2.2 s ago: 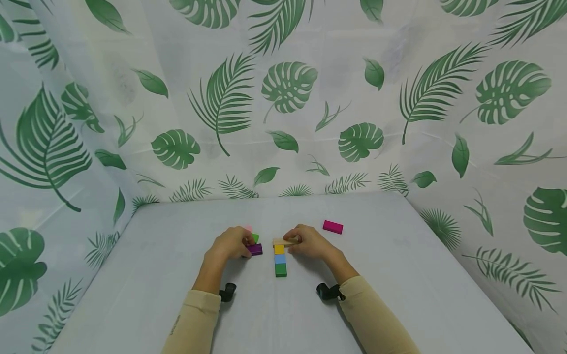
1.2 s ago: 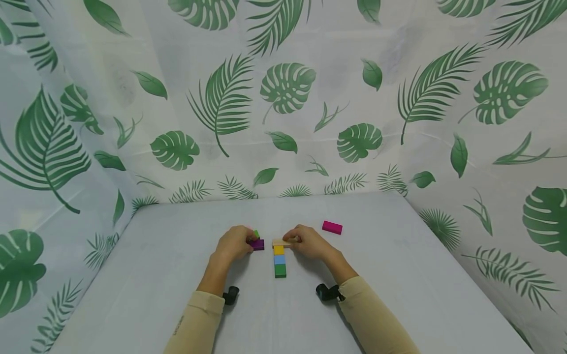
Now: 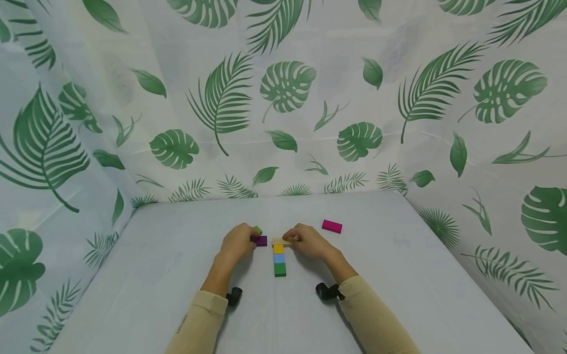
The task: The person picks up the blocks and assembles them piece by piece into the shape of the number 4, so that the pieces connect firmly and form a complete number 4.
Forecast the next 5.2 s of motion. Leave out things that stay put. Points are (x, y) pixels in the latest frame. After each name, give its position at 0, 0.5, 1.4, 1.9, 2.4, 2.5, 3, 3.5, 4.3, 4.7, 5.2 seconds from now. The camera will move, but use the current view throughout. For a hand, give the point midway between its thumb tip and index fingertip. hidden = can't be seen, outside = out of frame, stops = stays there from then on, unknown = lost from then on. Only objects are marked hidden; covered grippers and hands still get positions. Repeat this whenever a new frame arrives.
left hand: (267, 240) (268, 241) (270, 241) (271, 242) (272, 241) (272, 241) (272, 242) (273, 242) (273, 242) (266, 235) (259, 230)

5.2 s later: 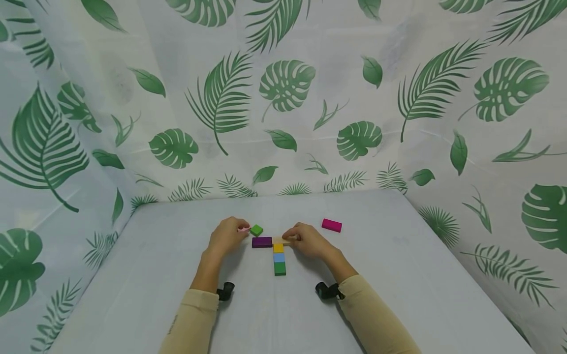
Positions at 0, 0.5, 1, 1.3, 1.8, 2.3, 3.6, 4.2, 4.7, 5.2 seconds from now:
left hand: (259, 229) (264, 228) (271, 227) (271, 227) (265, 228) (261, 229) (259, 233) stops

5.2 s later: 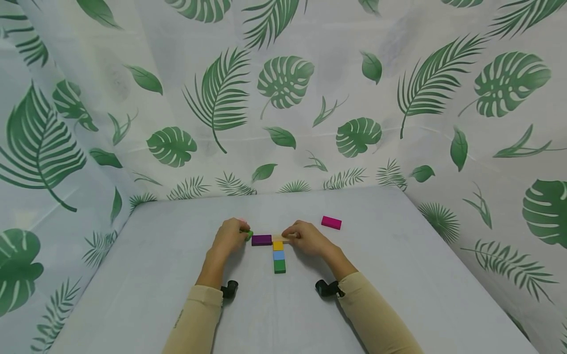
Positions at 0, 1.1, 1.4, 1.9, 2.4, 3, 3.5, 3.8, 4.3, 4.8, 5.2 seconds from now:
left hand: (259, 232) (260, 232) (261, 232) (261, 232) (261, 232) (261, 232) (261, 231) (261, 230) (258, 227) (252, 224) (249, 225)

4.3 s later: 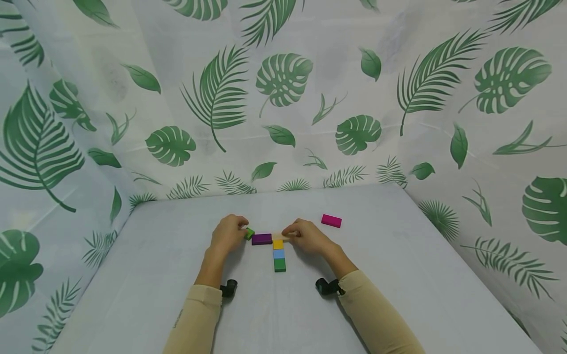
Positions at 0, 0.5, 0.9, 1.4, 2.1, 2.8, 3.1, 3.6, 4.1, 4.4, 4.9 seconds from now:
light pink block: (243, 225) (243, 225) (243, 225) (241, 222) (243, 220) (244, 221) (245, 219) (248, 218) (251, 218) stops

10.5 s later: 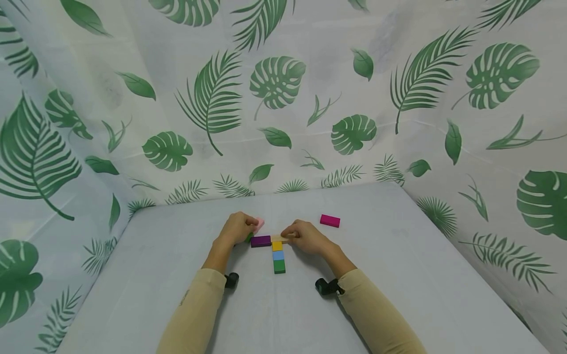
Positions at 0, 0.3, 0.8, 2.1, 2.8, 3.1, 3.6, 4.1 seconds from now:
left hand: (268, 225) (267, 224) (259, 219) (241, 239) stops

